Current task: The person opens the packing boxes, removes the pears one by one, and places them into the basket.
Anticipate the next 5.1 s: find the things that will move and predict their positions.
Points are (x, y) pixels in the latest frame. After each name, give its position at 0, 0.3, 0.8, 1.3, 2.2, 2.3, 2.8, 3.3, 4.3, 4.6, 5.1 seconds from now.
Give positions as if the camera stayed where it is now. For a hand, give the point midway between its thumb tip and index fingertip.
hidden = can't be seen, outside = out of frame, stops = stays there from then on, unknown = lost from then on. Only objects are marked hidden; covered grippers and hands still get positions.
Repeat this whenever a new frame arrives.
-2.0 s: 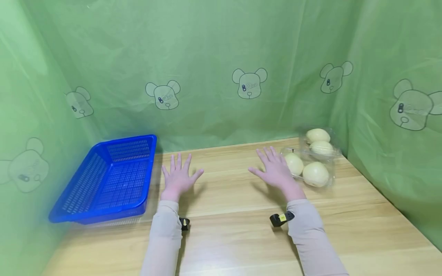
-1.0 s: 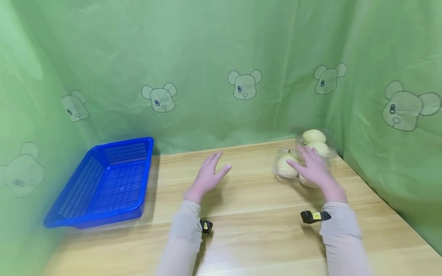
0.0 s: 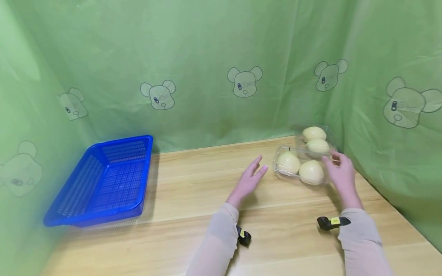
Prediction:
clear plastic clamshell box: (300, 167) (300, 167) (297, 167) (285, 169) (256, 173) (251, 173) (233, 175) (230, 176) stops
pale yellow pear: (288, 163) (288, 163) (284, 165) (273, 167) (244, 173) (241, 174) (223, 177) (220, 178) stops
pale yellow pear: (311, 172) (311, 172) (307, 171) (295, 172) (267, 176) (262, 176) (245, 177) (241, 178) stops
left hand: (274, 159) (280, 163) (280, 163) (270, 160) (235, 157) (231, 158) (213, 163) (212, 168) (213, 172) (213, 172) (216, 167)
right hand: (337, 154) (336, 158) (331, 158) (317, 159) (286, 160) (281, 160) (263, 161) (259, 162) (259, 156) (247, 157) (256, 155)

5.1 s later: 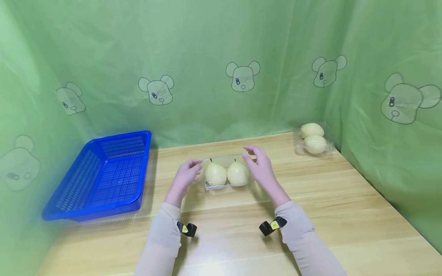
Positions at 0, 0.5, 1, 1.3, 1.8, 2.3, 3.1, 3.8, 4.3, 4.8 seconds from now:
left hand: (214, 163) (244, 172) (265, 194) (263, 192) (254, 186) (251, 184) stops
right hand: (254, 150) (260, 152) (261, 153) (261, 153) (261, 154) (261, 155) (265, 158) (258, 165) stops

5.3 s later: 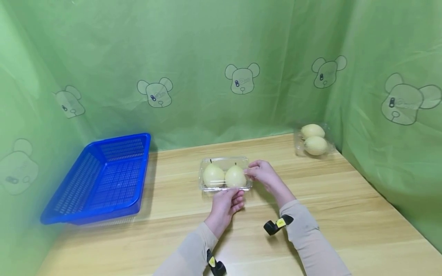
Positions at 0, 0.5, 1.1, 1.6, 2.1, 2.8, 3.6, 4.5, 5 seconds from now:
left hand: (250, 188) (251, 187) (251, 188) (253, 187) (254, 188) (249, 181) (208, 158) (203, 162) (204, 164)
right hand: (256, 168) (257, 168) (257, 168) (254, 165) (256, 164) (263, 160) (248, 156) (225, 184) (225, 193)

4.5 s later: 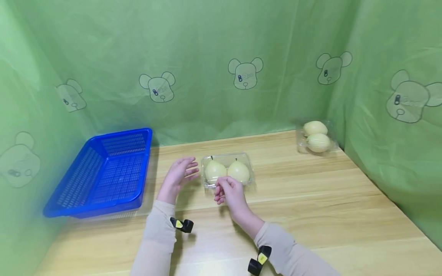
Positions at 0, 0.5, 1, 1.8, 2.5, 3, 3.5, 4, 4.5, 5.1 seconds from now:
left hand: (205, 158) (206, 161) (208, 162) (214, 167) (215, 170) (216, 167) (213, 166) (212, 162) (213, 155) (210, 147)
right hand: (228, 181) (227, 189) (227, 186) (229, 186) (227, 188) (227, 188) (227, 187) (228, 187) (230, 183) (252, 157)

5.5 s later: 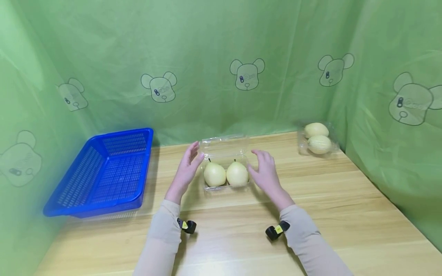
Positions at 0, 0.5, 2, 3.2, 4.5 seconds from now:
left hand: (212, 147) (212, 149) (215, 157) (212, 157) (230, 163)

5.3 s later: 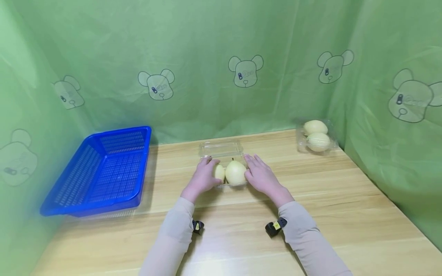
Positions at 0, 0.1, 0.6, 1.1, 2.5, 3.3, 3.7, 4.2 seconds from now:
pale yellow pear: (216, 173) (216, 173) (217, 173) (216, 172) (215, 167) (209, 160) (205, 157) (200, 154)
left hand: (232, 170) (232, 170) (232, 171) (232, 171) (230, 164) (226, 157) (222, 154) (217, 152)

